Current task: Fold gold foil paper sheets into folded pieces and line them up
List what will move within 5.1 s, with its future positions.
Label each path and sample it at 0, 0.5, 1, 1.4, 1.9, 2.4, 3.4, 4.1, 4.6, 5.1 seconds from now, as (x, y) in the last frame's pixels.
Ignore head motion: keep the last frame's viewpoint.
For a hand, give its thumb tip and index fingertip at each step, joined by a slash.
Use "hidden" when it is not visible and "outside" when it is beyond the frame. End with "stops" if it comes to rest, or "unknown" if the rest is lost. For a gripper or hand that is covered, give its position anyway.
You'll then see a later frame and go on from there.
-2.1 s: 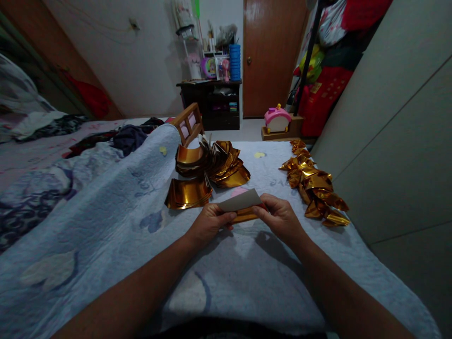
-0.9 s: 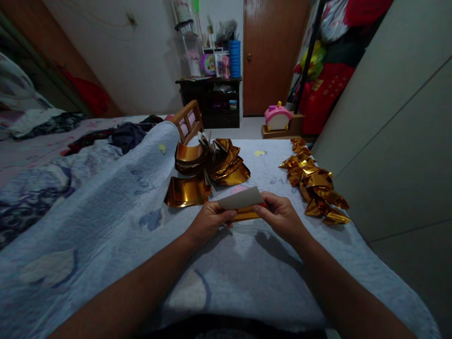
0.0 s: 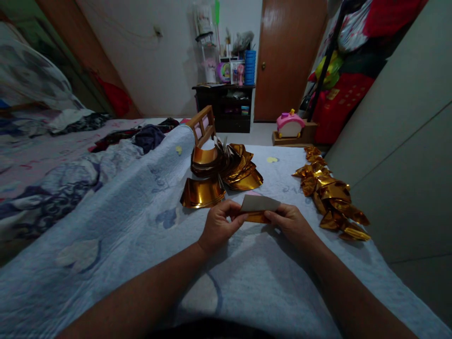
gold foil paper sheet: (258, 208) (257, 208) (256, 217) (254, 217) (254, 219) (251, 219) (256, 218) (251, 219) stops
left hand: (247, 215)/(242, 216) (244, 209)/(241, 214) (243, 219)/(240, 223) (242, 219)/(244, 210) (248, 223)/(251, 224) (248, 228)/(249, 224) (245, 228)/(250, 224) (255, 262)/(255, 228) (257, 263)/(258, 225) (249, 257)/(252, 227)
right hand: (263, 213)/(259, 213) (264, 214)/(260, 213) (269, 218)/(265, 207) (269, 219)/(266, 209) (262, 220)/(257, 226) (247, 224)/(256, 221) (274, 220)/(269, 211) (255, 223)/(253, 226) (242, 244)/(241, 210) (242, 246)/(241, 215)

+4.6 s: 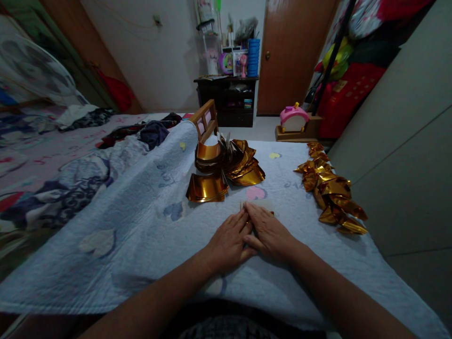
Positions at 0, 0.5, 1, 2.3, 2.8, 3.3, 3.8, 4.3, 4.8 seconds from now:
left hand: (259, 253)/(260, 218) (251, 247)/(254, 220) (248, 245)/(252, 223) (248, 243)/(252, 223) (252, 233)/(252, 221) (251, 218)/(254, 216) (244, 210)/(247, 213) (244, 232)/(253, 225) (254, 231)/(256, 232)
right hand: (244, 235)/(243, 204) (245, 237)/(244, 209) (251, 223)/(246, 207) (270, 206)/(273, 192) (268, 218)/(265, 216) (263, 217)/(259, 219) (259, 224)/(259, 226) (260, 229)/(256, 231) (262, 229)/(261, 232)

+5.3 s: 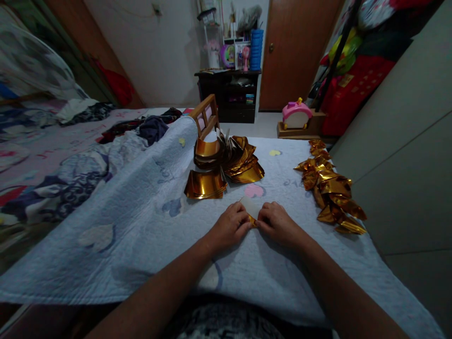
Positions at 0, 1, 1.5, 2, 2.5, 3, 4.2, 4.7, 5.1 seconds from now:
gold foil paper sheet: (251, 214) (252, 214) (252, 213) (252, 214) (252, 215) (252, 213) (251, 212) (249, 213) (246, 204)
left hand: (252, 224)/(250, 228) (251, 225)/(249, 226) (250, 223)/(250, 225) (249, 224)/(252, 225) (249, 224)/(252, 225) (250, 225)/(253, 224) (249, 225)/(246, 190) (247, 224)/(241, 187) (250, 218)/(236, 184)
right hand: (258, 221)/(259, 227) (256, 220)/(260, 225) (257, 220)/(259, 223) (256, 219)/(254, 220) (251, 223)/(253, 221) (256, 222)/(256, 204) (258, 225)/(258, 212) (259, 222)/(254, 211) (255, 215)/(257, 194)

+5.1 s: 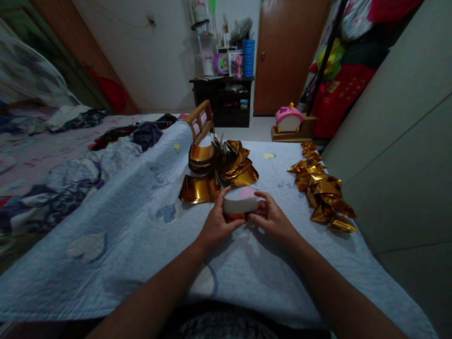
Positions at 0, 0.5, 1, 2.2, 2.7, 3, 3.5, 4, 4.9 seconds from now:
gold foil paper sheet: (240, 207) (248, 208) (251, 215) (251, 218) (249, 217) stops
left hand: (245, 221)/(231, 188) (245, 232)/(237, 193) (246, 230)/(253, 229) (254, 235)/(256, 235) (250, 230)/(249, 231) (245, 234)/(245, 234) (245, 232)/(243, 233) (246, 230)/(241, 233) (244, 228)/(240, 231)
right hand: (249, 218)/(251, 197) (255, 210)/(261, 198) (257, 217)/(254, 197) (259, 225)/(254, 228) (255, 231)/(254, 232) (255, 230)/(254, 233) (252, 229)/(252, 234) (249, 225)/(251, 229) (250, 224)/(251, 227)

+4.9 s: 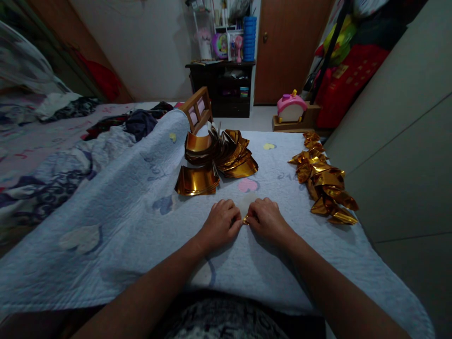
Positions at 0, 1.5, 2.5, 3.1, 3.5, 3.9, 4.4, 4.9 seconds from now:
left hand: (242, 220)/(238, 223) (242, 220)/(239, 222) (242, 220)/(240, 219) (241, 220)/(241, 218) (241, 220)/(242, 203) (243, 222)/(246, 200) (246, 221)/(248, 197) (247, 222)/(242, 185)
right hand: (248, 216)/(249, 219) (247, 217)/(250, 220) (247, 217)/(246, 211) (257, 218)/(240, 201) (261, 215)/(251, 200) (261, 202)/(262, 202) (257, 206)/(259, 200) (257, 205)/(256, 194)

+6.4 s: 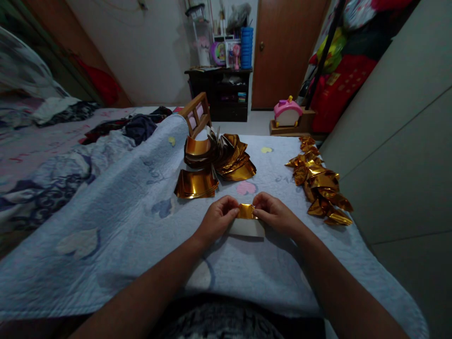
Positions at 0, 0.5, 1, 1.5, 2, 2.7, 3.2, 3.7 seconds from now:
left hand: (240, 210)/(239, 210) (240, 212)/(246, 212) (238, 210)/(244, 209) (240, 213)/(245, 213) (238, 216)/(246, 216) (236, 228)/(241, 223) (240, 229)/(241, 234) (241, 224)/(245, 220)
right hand: (252, 212)/(253, 208) (258, 207)/(257, 207) (259, 206)/(258, 206) (256, 206)/(254, 210) (257, 228)/(248, 222) (256, 225)/(252, 225) (253, 227)/(250, 223) (243, 223)/(243, 221)

